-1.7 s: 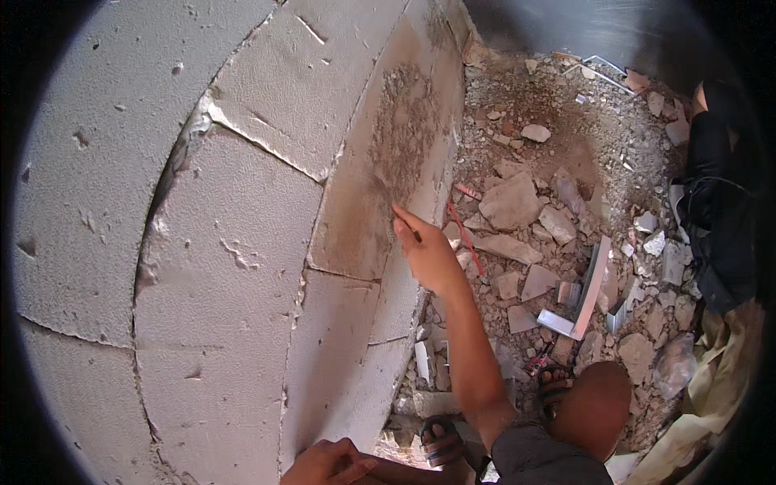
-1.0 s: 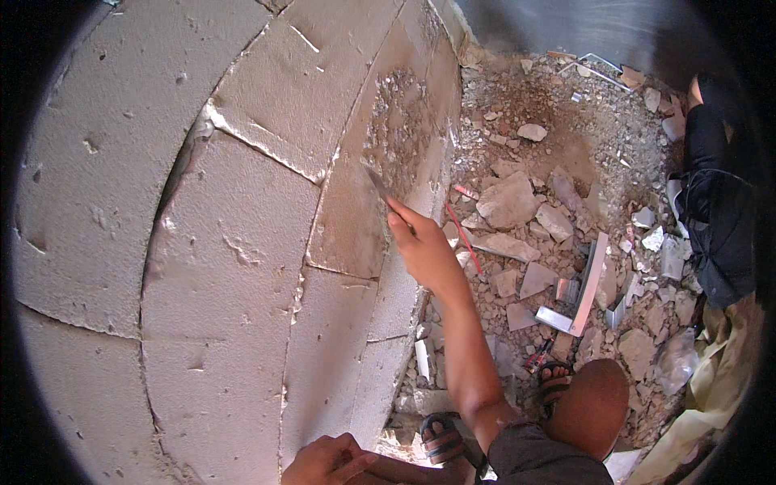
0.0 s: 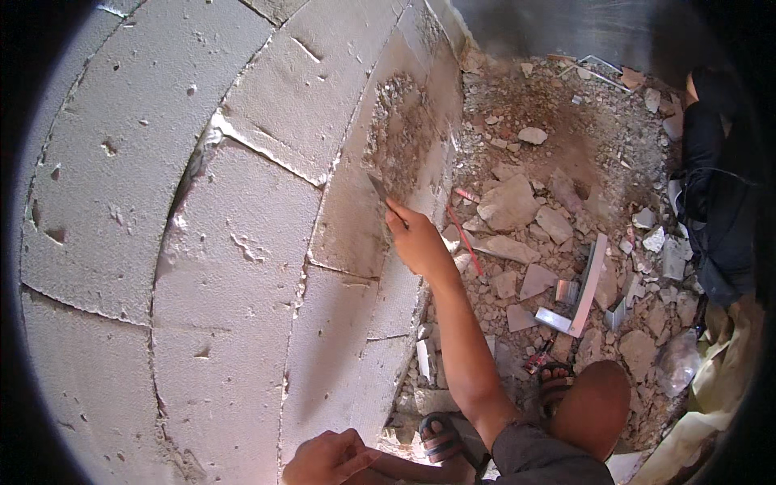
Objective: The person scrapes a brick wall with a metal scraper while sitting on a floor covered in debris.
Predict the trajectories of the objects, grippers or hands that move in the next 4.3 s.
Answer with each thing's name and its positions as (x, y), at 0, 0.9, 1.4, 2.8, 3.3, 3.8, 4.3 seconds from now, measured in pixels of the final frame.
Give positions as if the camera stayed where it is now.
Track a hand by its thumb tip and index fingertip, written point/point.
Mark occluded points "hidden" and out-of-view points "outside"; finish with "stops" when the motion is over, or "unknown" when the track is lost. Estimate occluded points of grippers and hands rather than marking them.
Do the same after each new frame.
metal scraper: (383, 196) (377, 184) (386, 175) (384, 187) (393, 175) (387, 183) (387, 182)
right hand: (389, 213)/(390, 200) (375, 206)/(378, 192) (383, 196)/(386, 189) (387, 210)/(391, 197) (395, 192)/(398, 181) (390, 203)/(395, 189) (389, 198)/(393, 188)

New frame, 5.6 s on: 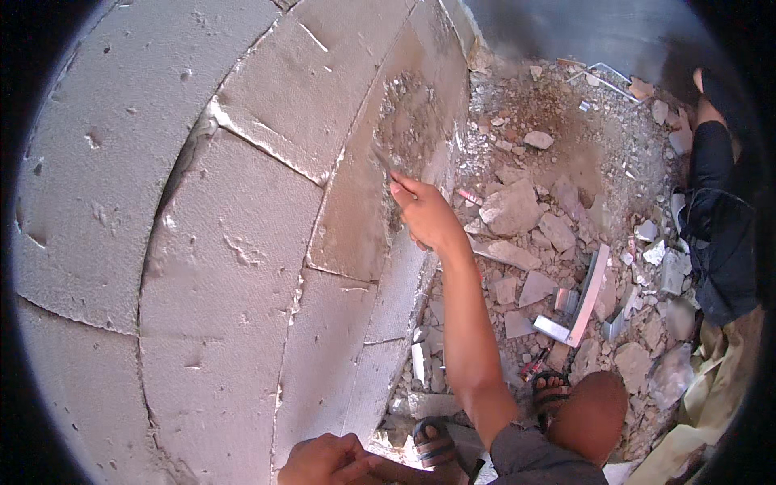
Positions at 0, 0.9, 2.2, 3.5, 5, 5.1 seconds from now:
left hand: (370, 461)/(355, 456) (365, 467)/(354, 462) (373, 455)/(361, 454) (377, 454)/(358, 455) (388, 449)/(369, 449) (409, 448)/(387, 448)
right hand: (397, 189)/(395, 182) (395, 202)/(399, 193) (384, 177)/(388, 165) (396, 177)/(398, 166) (391, 192)/(394, 178) (384, 185)/(387, 172)

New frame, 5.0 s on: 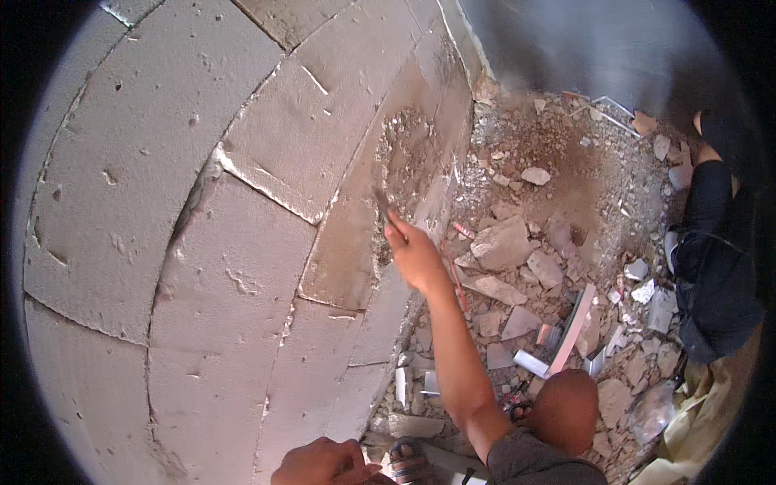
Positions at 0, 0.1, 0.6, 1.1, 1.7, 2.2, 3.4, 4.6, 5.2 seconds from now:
metal scraper: (386, 212) (380, 203) (423, 198) (381, 242) (387, 240) (389, 229) (393, 234) (381, 210) (353, 231)
left hand: (362, 460)/(345, 458) (379, 460)/(361, 458) (386, 436)/(370, 423) (462, 389)/(428, 389) (477, 398)/(440, 394) (466, 389)/(432, 386) (447, 377)/(418, 376) (448, 384)/(420, 382) (446, 402)/(415, 393)
right hand: (387, 228)/(392, 213) (381, 220)/(386, 207) (421, 227)/(424, 197) (389, 270)/(384, 248) (396, 269)/(394, 246) (398, 259)/(396, 236) (402, 265)/(398, 241) (375, 244)/(377, 224) (351, 266)/(355, 237)

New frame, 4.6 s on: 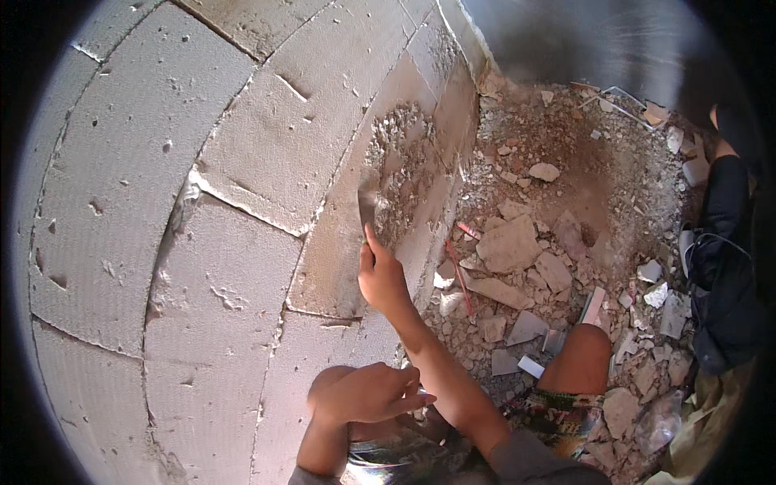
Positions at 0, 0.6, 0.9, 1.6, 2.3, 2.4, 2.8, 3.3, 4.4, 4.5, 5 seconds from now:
metal scraper: (367, 218) (336, 242) (347, 220) (332, 298) (339, 297) (351, 301) (349, 301) (313, 284) (337, 293) (340, 291) (337, 297)
left hand: (433, 403)/(406, 398) (430, 422)/(400, 410) (430, 422)/(400, 411) (421, 430)/(394, 418) (437, 439)/(408, 425) (433, 434)/(401, 421) (433, 431)/(397, 419) (432, 434)/(397, 422) (433, 432)/(402, 420) stops
right hand: (361, 254)/(364, 232) (336, 279)/(340, 248) (344, 258)/(349, 228) (351, 326)/(341, 304) (360, 322)/(349, 303) (361, 324)/(347, 307) (368, 322)/(355, 309) (336, 311)/(323, 293) (358, 313)/(344, 300) (363, 311)/(350, 295) (356, 319)/(343, 302)

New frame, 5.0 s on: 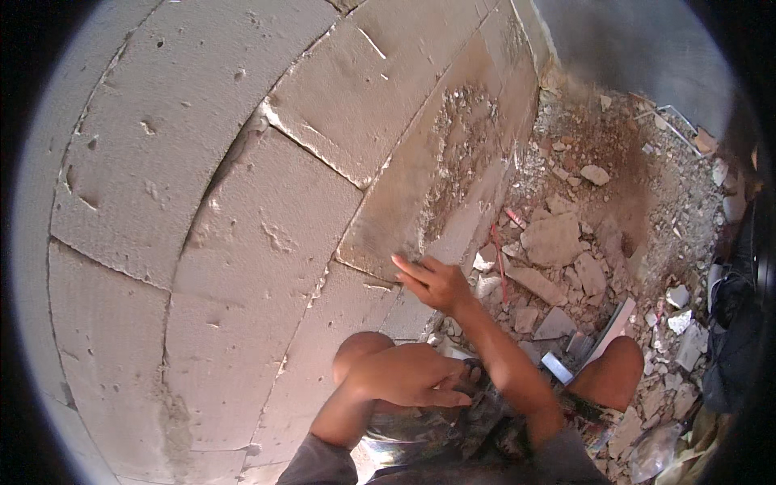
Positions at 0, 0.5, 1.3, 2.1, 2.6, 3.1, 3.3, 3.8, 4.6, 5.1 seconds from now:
metal scraper: (388, 255) (399, 273) (418, 288) (426, 271) (421, 288) (426, 276) (419, 284) (414, 296) (422, 284) (437, 282)
left hand: (469, 405)/(437, 389) (463, 401)/(429, 387) (446, 395)/(412, 380) (447, 400)/(416, 385) (437, 396)/(403, 383) (442, 391)/(407, 380) (446, 401)/(408, 386) (437, 393)/(402, 378) stops
right hand: (403, 280)/(394, 260) (410, 291)/(401, 274) (416, 314)/(421, 296) (420, 304)/(428, 282) (417, 312)/(426, 289) (420, 297)/(427, 274) (416, 304)/(423, 282) (411, 315)/(418, 294) (418, 303)/(424, 281) (433, 302)/(440, 282)

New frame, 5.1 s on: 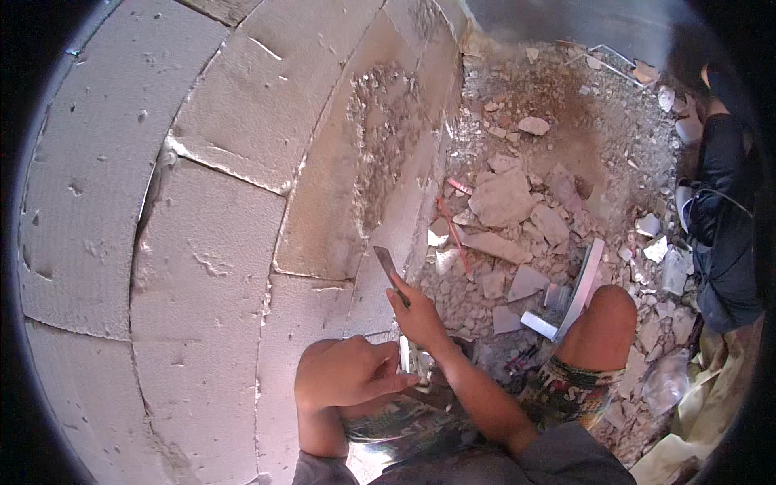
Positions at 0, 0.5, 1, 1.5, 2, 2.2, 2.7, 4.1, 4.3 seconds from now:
metal scraper: (389, 269) (387, 256) (382, 244) (382, 240) (393, 224) (375, 233) (366, 198) (372, 172) (358, 170)
right hand: (390, 291)/(393, 269) (382, 276)/(385, 252) (379, 260)/(383, 240) (372, 260)/(379, 238) (385, 241)/(390, 223) (374, 251)/(379, 228) (363, 224)/(369, 199) (362, 186)/(372, 170) (354, 190)/(365, 171)

